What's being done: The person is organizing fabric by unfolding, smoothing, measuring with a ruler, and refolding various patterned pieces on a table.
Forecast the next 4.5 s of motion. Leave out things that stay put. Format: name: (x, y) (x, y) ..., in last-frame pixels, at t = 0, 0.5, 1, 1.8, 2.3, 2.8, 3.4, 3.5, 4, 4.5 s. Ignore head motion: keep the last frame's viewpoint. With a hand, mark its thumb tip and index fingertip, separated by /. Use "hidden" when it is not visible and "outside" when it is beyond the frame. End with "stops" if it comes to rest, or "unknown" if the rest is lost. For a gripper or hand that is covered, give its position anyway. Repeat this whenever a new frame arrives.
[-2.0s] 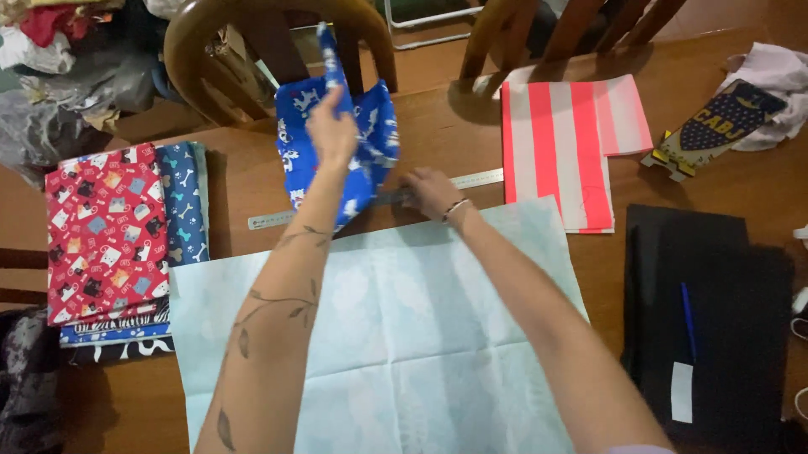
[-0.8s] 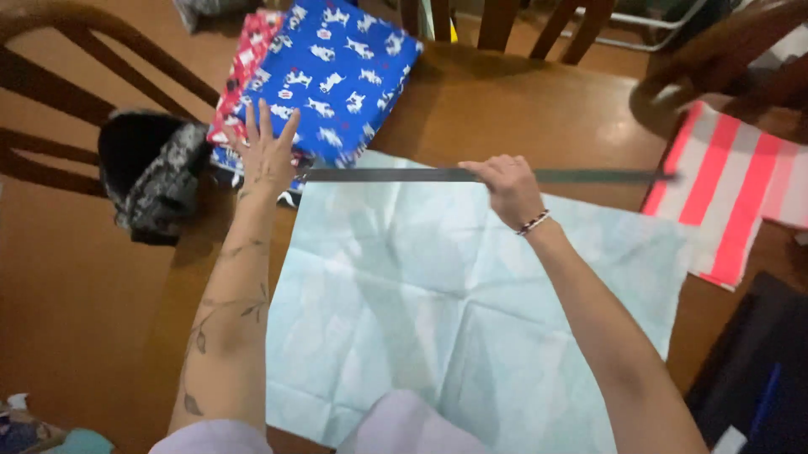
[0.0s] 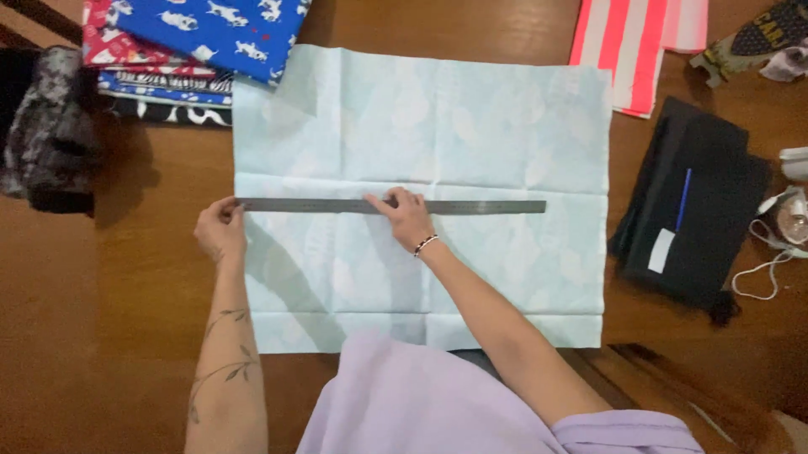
long metal ruler: (391, 206) (399, 206) (393, 206) (376, 206) (461, 216) (475, 209) (475, 210) (474, 210) (472, 211) (465, 210)
left hand: (242, 211)/(235, 201) (244, 206)/(238, 204) (230, 210)/(229, 204) (522, 211)/(532, 209) (519, 202)/(540, 205) (513, 205)/(544, 205) (512, 208)/(543, 205) (511, 209)/(541, 205) (507, 208)/(541, 205) (504, 220)/(537, 204)
right hand: (390, 210)/(367, 198) (384, 213)/(378, 198) (400, 227)/(397, 208) (398, 235)/(403, 215) (431, 236)/(435, 229) (466, 229)/(475, 210) stops

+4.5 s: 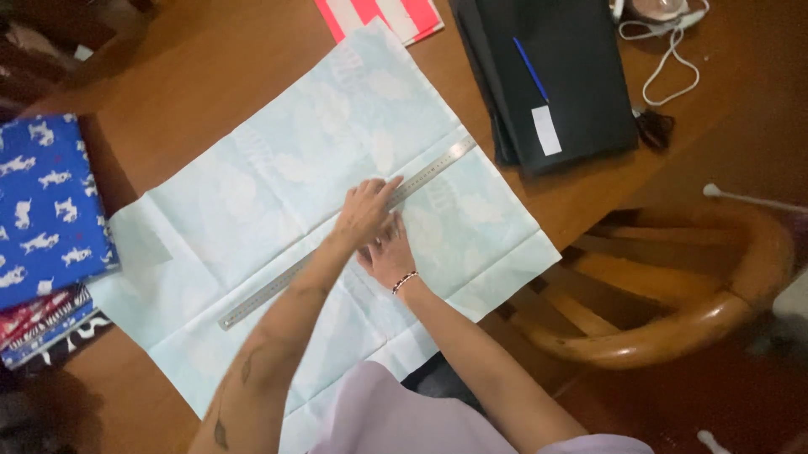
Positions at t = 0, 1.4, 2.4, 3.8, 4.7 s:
long metal ruler: (347, 235) (382, 194) (456, 175) (451, 154) (451, 154)
turquoise leaf-print fabric: (328, 237) (331, 246) (360, 227) (344, 231) (336, 232)
left hand: (387, 215)/(401, 182) (231, 382)/(205, 378) (384, 285)/(357, 259) (279, 271)/(263, 272) (231, 306)/(230, 301)
right hand: (358, 245)/(361, 228) (395, 212)/(391, 182) (443, 174)/(444, 157) (421, 176)/(421, 174) (410, 191)/(412, 191)

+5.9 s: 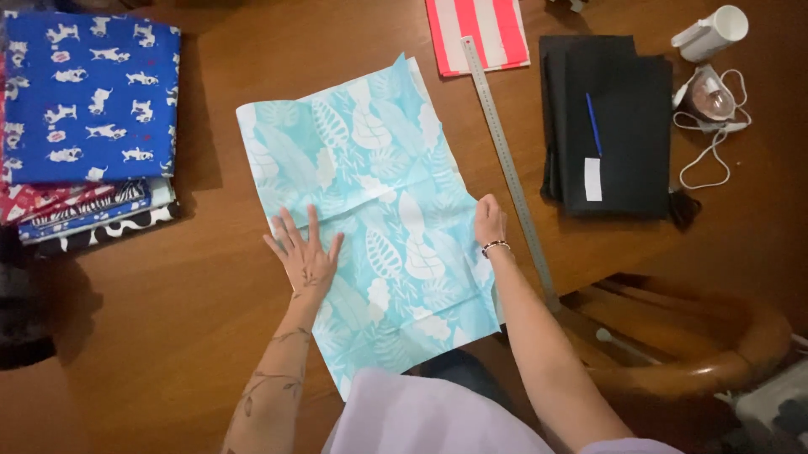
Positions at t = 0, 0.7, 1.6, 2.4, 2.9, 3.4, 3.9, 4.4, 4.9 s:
long metal ruler: (511, 174) (511, 174) (511, 174) (511, 174) (511, 174) (511, 174) (511, 174) (510, 164) (555, 125)
left hand: (342, 234)/(311, 205) (343, 237)/(329, 207) (284, 219)/(258, 208) (281, 217)/(267, 216) (310, 216)/(298, 197) (348, 239)/(325, 203) (307, 228)/(296, 201) (357, 241)/(336, 213) (355, 239)/(334, 211)
right hand: (481, 201)/(477, 210) (443, 168)/(450, 173) (444, 193)/(466, 180) (454, 194)/(467, 189) (452, 193)/(460, 190) (382, 217)/(385, 185) (408, 201)/(419, 168) (500, 183)/(525, 167) (553, 105)/(554, 108)

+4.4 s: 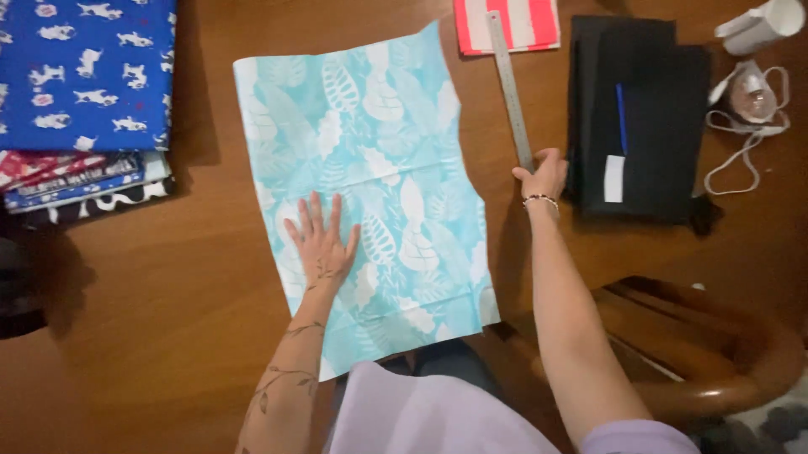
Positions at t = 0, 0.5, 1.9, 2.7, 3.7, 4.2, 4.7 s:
long metal ruler: (524, 154) (579, 117) (422, 175) (416, 178) stops
left hand: (360, 227)/(339, 197) (358, 225)/(337, 195) (356, 225)/(310, 197) stops
right hand: (512, 173)/(540, 157) (579, 94)/(580, 98) (413, 171)/(437, 178) (450, 198)/(445, 174) (449, 204)/(446, 174) (474, 167)/(479, 155) (475, 166)/(480, 161)

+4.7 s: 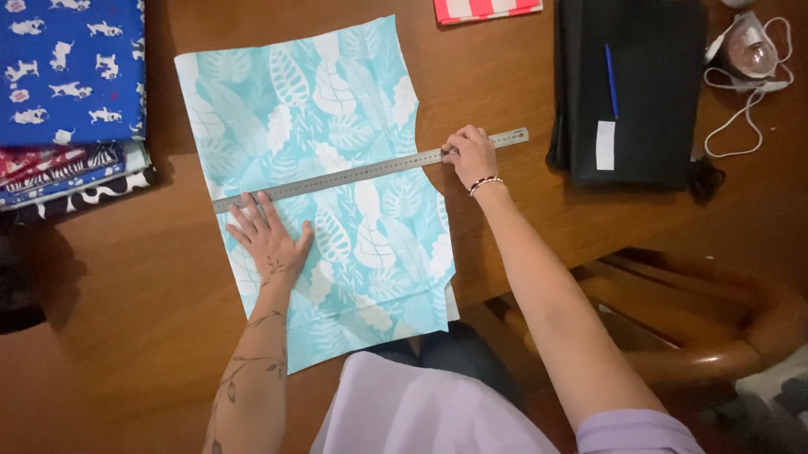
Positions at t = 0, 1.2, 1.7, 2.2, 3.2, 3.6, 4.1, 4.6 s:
turquoise leaf-print fabric: (326, 192) (326, 192) (326, 192) (326, 192) (318, 187) (318, 185) (328, 191) (343, 188)
left hand: (308, 221)/(261, 192) (308, 218)/(259, 189) (308, 217)/(260, 188) (309, 213)/(260, 186) (309, 214)/(260, 185) (302, 219)/(262, 186) (354, 319)/(330, 286) (326, 321)/(289, 298)
right hand: (442, 158)/(447, 152) (438, 165)/(444, 133) (433, 167)/(438, 138) (405, 318)/(393, 287) (444, 303)/(436, 277) (445, 295)/(436, 274) (429, 265)/(424, 262) (427, 162)/(428, 136)

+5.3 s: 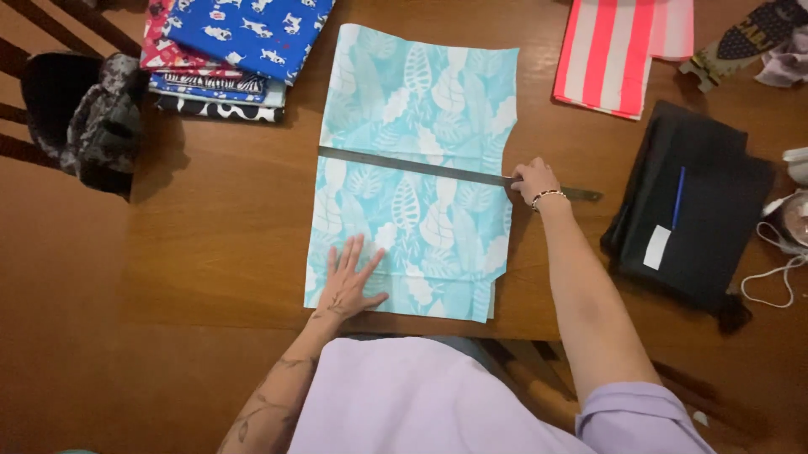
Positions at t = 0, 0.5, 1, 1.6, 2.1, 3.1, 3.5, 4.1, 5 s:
long metal ruler: (460, 174) (446, 168) (441, 160) (442, 168) (439, 169) (439, 169) (439, 169) (437, 164) (548, 180)
left hand: (386, 296)/(383, 249) (417, 282)/(409, 235) (415, 281)/(406, 234) (416, 280)/(407, 234) (416, 280)/(406, 234) (416, 281)/(407, 234) (416, 281)/(407, 234) (416, 281)/(407, 234) (437, 299)/(440, 252)
right hand: (511, 186)/(514, 179) (456, 221)/(464, 207) (446, 224)/(459, 202) (453, 233)/(464, 212) (445, 235)/(458, 215) (446, 236)/(457, 215) (446, 236)/(457, 215) (439, 236)/(457, 216) (544, 244)/(550, 243)

